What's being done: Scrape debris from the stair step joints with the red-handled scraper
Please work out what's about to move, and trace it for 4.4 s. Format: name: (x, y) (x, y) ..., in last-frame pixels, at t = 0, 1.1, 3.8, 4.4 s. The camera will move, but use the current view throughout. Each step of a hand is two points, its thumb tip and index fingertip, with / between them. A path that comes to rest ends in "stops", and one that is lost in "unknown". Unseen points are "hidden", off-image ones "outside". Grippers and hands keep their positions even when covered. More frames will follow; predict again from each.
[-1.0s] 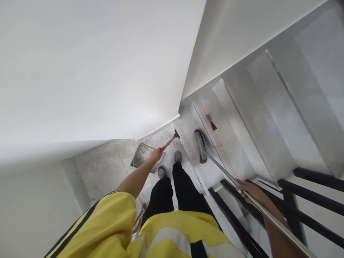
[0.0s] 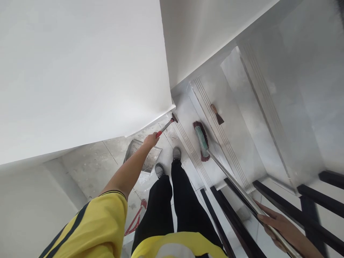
red-handled scraper: (164, 128) (164, 127) hidden (179, 129)
right hand: (257, 213)/(253, 204) (246, 214)/(245, 205) (245, 217)/(239, 205) (246, 201)/(241, 191)

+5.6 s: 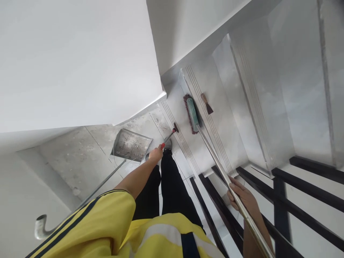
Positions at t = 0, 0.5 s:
red-handled scraper: (167, 139) (168, 146)
left hand: (162, 151)/(160, 147) (164, 158)/(162, 153)

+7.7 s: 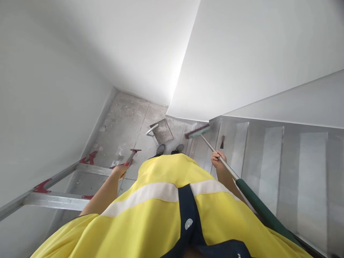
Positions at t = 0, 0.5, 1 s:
red-handled scraper: hidden (126, 168) (120, 184)
green broom with metal handle: (214, 150) (186, 131) (179, 128)
right hand: (215, 150)/(217, 153) (182, 126)/(186, 128) (175, 125)/(175, 124)

